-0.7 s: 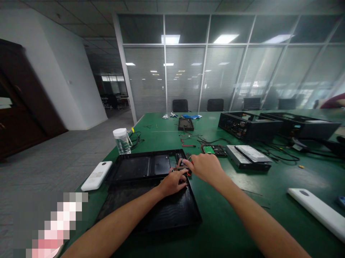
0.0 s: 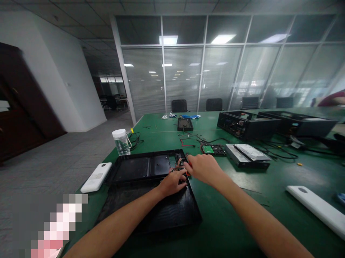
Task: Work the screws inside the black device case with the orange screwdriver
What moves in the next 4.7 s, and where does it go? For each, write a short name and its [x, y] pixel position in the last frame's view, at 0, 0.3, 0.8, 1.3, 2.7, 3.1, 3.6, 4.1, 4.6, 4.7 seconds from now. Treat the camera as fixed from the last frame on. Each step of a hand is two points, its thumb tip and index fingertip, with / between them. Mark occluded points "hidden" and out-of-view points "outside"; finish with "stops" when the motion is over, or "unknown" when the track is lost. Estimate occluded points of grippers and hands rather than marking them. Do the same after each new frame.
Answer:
orange screwdriver: [189, 172] [190, 170] [208, 152] [200, 167] [207, 174] [211, 172] [206, 175] [205, 172] [205, 175] [209, 171]
black case panel with ribbon cables: [149, 166] [149, 166] [149, 166] [148, 168] [148, 216] [147, 206] [148, 199] [150, 201] [145, 202] [145, 202]
black case panel with small circuit board: [151, 206] [151, 205] [151, 204] [157, 163] stops
left hand: [186, 185]/[188, 175] [185, 185]/[188, 174] [188, 192]/[190, 194] [182, 179]/[180, 178] [156, 250]/[159, 246] [158, 235]/[158, 230] [165, 175]/[169, 167] [169, 178]/[171, 178] [179, 174]/[179, 175] [181, 174]/[182, 174]
right hand: [184, 163]/[191, 164] [185, 164]/[191, 166] [214, 150]/[213, 157] [194, 172]/[194, 178] [213, 173]/[207, 163] [212, 176]/[206, 168] [209, 179]/[209, 179] [204, 175]/[204, 178] [201, 179]/[197, 174] [205, 174]/[200, 169]

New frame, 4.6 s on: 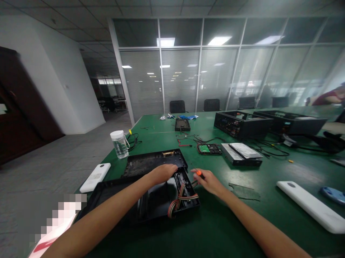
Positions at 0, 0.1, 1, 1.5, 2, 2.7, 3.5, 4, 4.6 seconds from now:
orange screwdriver: [199, 173] [203, 169] [207, 157] [198, 171] [195, 171] [195, 171] [190, 169] [180, 166] [179, 166]
right hand: [195, 176]/[191, 172] [199, 172]/[195, 168] [213, 159]/[211, 160] [203, 167]/[205, 170] [198, 169]/[199, 171] [198, 167]/[199, 169] [191, 165]/[194, 169] [175, 155]/[183, 157] [174, 156]/[182, 158]

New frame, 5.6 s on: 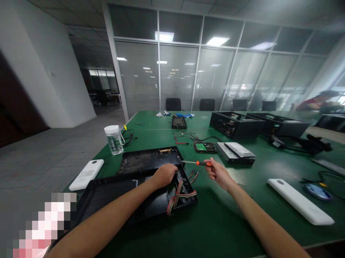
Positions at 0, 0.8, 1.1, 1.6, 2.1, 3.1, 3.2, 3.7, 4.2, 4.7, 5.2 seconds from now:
orange screwdriver: [199, 163] [196, 224] [216, 239] [209, 217] [205, 199] [199, 174] [200, 174] [200, 172] [201, 172] [204, 169] [202, 160]
black case panel with ribbon cables: [137, 195] [138, 197] [150, 203] [152, 199] [142, 164] stops
black case panel with small circuit board: [150, 160] [150, 160] [154, 160] [148, 157] [146, 198] [145, 202] stops
left hand: [175, 172]/[176, 173] [159, 185]/[159, 182] [156, 171]/[156, 164] [155, 168]/[152, 165] [147, 234]/[141, 230] [174, 182]/[172, 183] [174, 181]/[172, 183] [182, 177]/[179, 179] [180, 179]/[181, 180] [181, 178]/[181, 180] [180, 181]/[180, 183]
right hand: [209, 159]/[205, 163] [193, 214]/[193, 205] [214, 229]/[211, 224] [211, 214]/[209, 212] [185, 173]/[177, 165] [197, 172]/[192, 163] [197, 172]/[192, 163] [197, 171]/[191, 164] [197, 172]/[192, 167] [199, 168]/[197, 170] [202, 168]/[202, 165]

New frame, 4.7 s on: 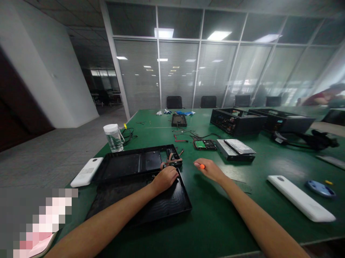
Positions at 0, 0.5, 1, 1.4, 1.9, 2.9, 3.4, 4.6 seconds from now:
orange screwdriver: [202, 166] [200, 157] [196, 166] [193, 167] [187, 165] [180, 157] [180, 156] [205, 170]
left hand: [178, 176]/[178, 177] [177, 178]/[177, 180] [175, 178]/[177, 176] [175, 178]/[177, 176] [175, 178]/[177, 175] [176, 178]/[178, 172] [176, 178]/[178, 173] [183, 197]/[183, 190]
right hand: [196, 166]/[194, 167] [200, 165]/[200, 162] [203, 157]/[203, 161] [199, 160]/[199, 163] [187, 159]/[195, 163] [176, 154]/[181, 154] [177, 156]/[181, 155] [196, 174]/[194, 177]

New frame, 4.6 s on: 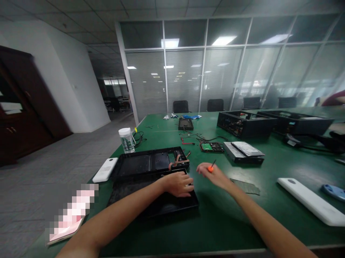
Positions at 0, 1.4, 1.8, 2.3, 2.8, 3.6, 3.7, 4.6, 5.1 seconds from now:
orange screwdriver: [211, 168] hidden [210, 161] [194, 173] [194, 174] [195, 174] [197, 172] [202, 163] [198, 162]
black case panel with ribbon cables: [150, 163] [147, 198] [148, 190] [149, 191] [149, 193] [144, 195] stops
black case panel with small circuit board: [153, 195] [158, 159] stops
left hand: [190, 193]/[191, 187] [158, 228]/[158, 226] [161, 209]/[156, 203] [161, 170]/[156, 169] [164, 172]/[166, 173] [180, 172]/[181, 173] [180, 172]/[181, 173] [179, 175]/[180, 176] [178, 175]/[180, 175]
right hand: [202, 172]/[200, 175] [198, 170]/[193, 163] [210, 163]/[210, 166] [194, 175]/[195, 178] [193, 175]/[194, 178] [197, 177]/[199, 180] [198, 175]/[201, 178] [200, 166]/[202, 169] [207, 158]/[204, 161]

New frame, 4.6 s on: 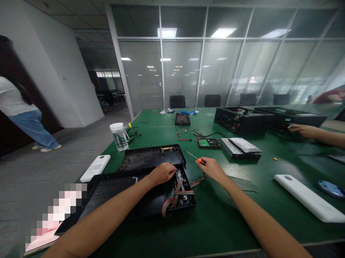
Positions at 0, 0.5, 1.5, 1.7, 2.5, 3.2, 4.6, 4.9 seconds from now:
orange screwdriver: [199, 161] [196, 160] [193, 165] [191, 165] [179, 159] [178, 152] [218, 142] [221, 156]
left hand: [175, 173]/[177, 174] [174, 173]/[176, 173] [174, 173]/[177, 172] [174, 173]/[178, 173] [174, 173]/[176, 173] [174, 173]/[176, 172] [173, 171]/[177, 172] [159, 175]/[161, 174]
right hand: [198, 164]/[199, 166] [205, 155]/[202, 158] [199, 160]/[198, 164] [196, 160]/[196, 164] [176, 149]/[182, 151] [175, 152]/[180, 150] [219, 153]/[216, 151] [213, 155]/[215, 164]

